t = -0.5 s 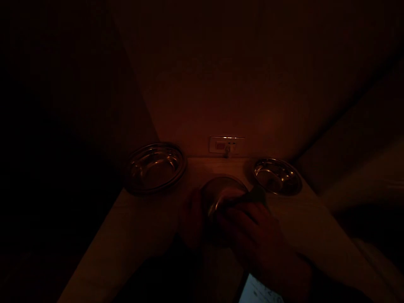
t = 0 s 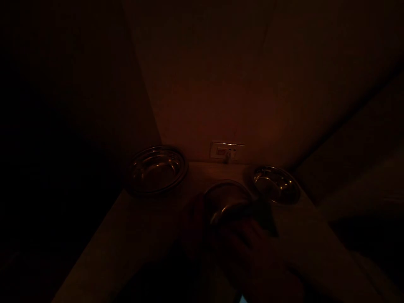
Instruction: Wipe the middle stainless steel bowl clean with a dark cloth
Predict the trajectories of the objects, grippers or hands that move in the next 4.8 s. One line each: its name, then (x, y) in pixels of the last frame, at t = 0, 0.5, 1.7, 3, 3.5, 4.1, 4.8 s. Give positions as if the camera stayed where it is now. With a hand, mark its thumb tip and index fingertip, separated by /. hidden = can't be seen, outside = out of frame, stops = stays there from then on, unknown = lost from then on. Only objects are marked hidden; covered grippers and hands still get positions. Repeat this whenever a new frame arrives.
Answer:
dark green cloth: (252, 214) (248, 212) (260, 202) (257, 198) (258, 207) (255, 207) (263, 213)
right hand: (223, 236)/(209, 226) (224, 223)/(215, 214) (219, 214)/(212, 205) (251, 204)/(239, 193) (257, 210)/(246, 199) (258, 214)/(248, 205) (267, 238)/(254, 227)

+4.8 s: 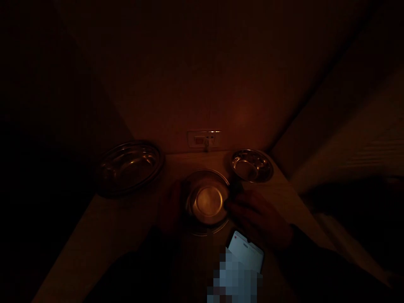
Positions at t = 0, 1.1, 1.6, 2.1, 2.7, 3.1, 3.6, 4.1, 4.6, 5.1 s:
dark green cloth: (235, 194) (235, 196) (242, 195) (232, 199) (226, 196) (224, 192) (222, 187) (227, 193) (226, 189) (224, 186)
left hand: (184, 187)/(187, 183) (181, 182)/(191, 182) stops
right hand: (239, 216)/(226, 208) (234, 221)/(223, 212) (231, 223)/(220, 215) (227, 230)/(214, 222) (216, 220)/(205, 213) (211, 216)/(201, 208) (220, 218)/(204, 201) (217, 224)/(199, 208) (215, 220)/(199, 204) (220, 216)/(205, 203)

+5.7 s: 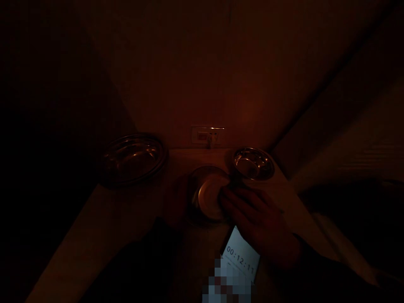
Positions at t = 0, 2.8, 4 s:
small stainless steel bowl: (210, 195) (195, 184) (196, 195)
dark green cloth: (234, 187) (184, 200) (179, 199)
left hand: (185, 177)/(194, 180) (176, 197)/(176, 179) (181, 209)/(180, 189)
right hand: (230, 208)/(216, 196) (191, 199)/(188, 173) (187, 226)/(158, 198)

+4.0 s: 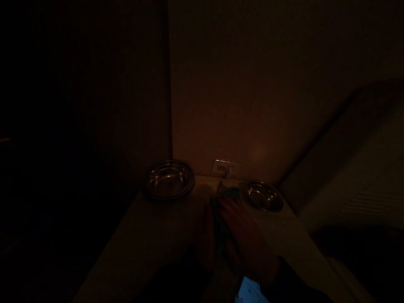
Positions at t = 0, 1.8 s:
small stainless steel bowl: (222, 215) (220, 204)
dark green cloth: (225, 210) (223, 195)
left hand: (211, 225)/(209, 209) (216, 207)/(214, 197)
right hand: (227, 232)/(215, 207) (227, 199)/(219, 179)

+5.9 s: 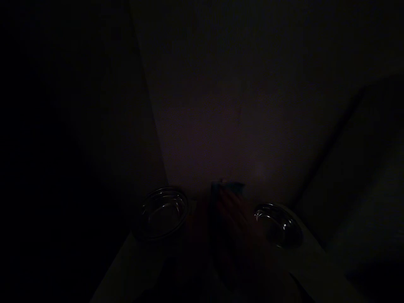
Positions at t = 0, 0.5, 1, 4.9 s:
dark green cloth: (225, 195) (228, 193) (237, 210) (253, 213)
left hand: (219, 199)/(219, 188) (219, 201)/(220, 190) (207, 193)/(221, 190) (198, 192)/(202, 186)
right hand: (220, 233)/(214, 199) (224, 227)/(220, 194) (244, 207)/(234, 183) (256, 196)/(243, 185)

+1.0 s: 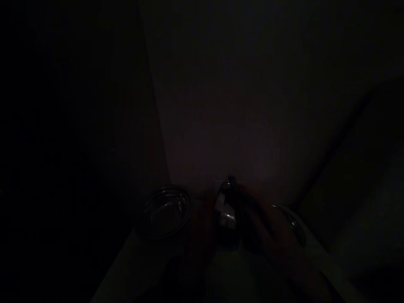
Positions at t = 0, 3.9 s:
small stainless steel bowl: (228, 215) (231, 223)
dark green cloth: (243, 210) (258, 214)
left hand: (212, 193)/(225, 190) (203, 192)/(206, 185)
right hand: (249, 208)/(240, 184) (262, 197)/(248, 186)

